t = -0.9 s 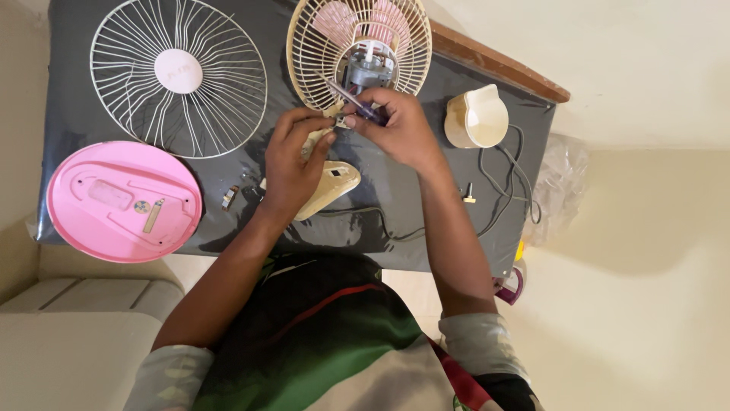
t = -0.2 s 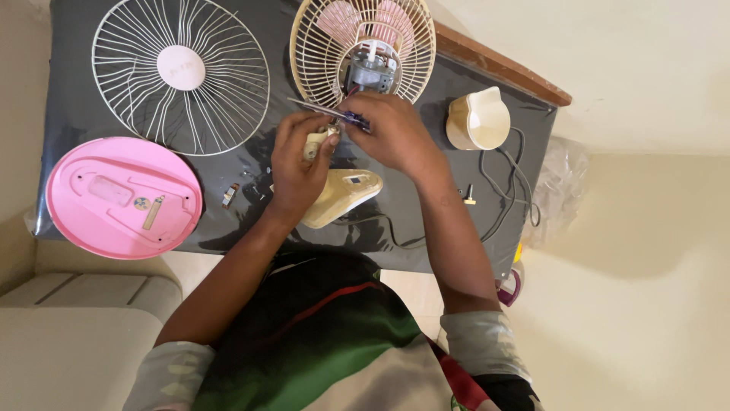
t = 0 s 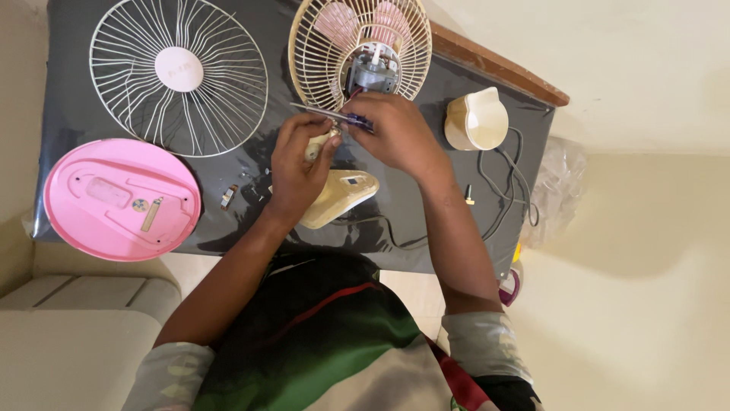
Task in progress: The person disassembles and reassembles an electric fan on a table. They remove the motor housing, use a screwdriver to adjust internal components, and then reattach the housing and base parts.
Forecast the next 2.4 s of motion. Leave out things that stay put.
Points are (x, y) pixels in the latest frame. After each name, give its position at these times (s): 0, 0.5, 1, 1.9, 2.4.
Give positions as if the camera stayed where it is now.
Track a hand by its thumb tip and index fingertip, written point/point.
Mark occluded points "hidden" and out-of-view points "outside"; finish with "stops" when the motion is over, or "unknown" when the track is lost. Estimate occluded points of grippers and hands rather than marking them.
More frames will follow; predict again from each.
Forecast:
purple-handled screwdriver: (336, 115) (338, 115) (352, 87) (339, 110) (344, 111)
right hand: (346, 129)/(345, 113) (345, 130)/(346, 119) (347, 113)/(354, 107) (339, 125)/(344, 113) (337, 124)/(343, 107)

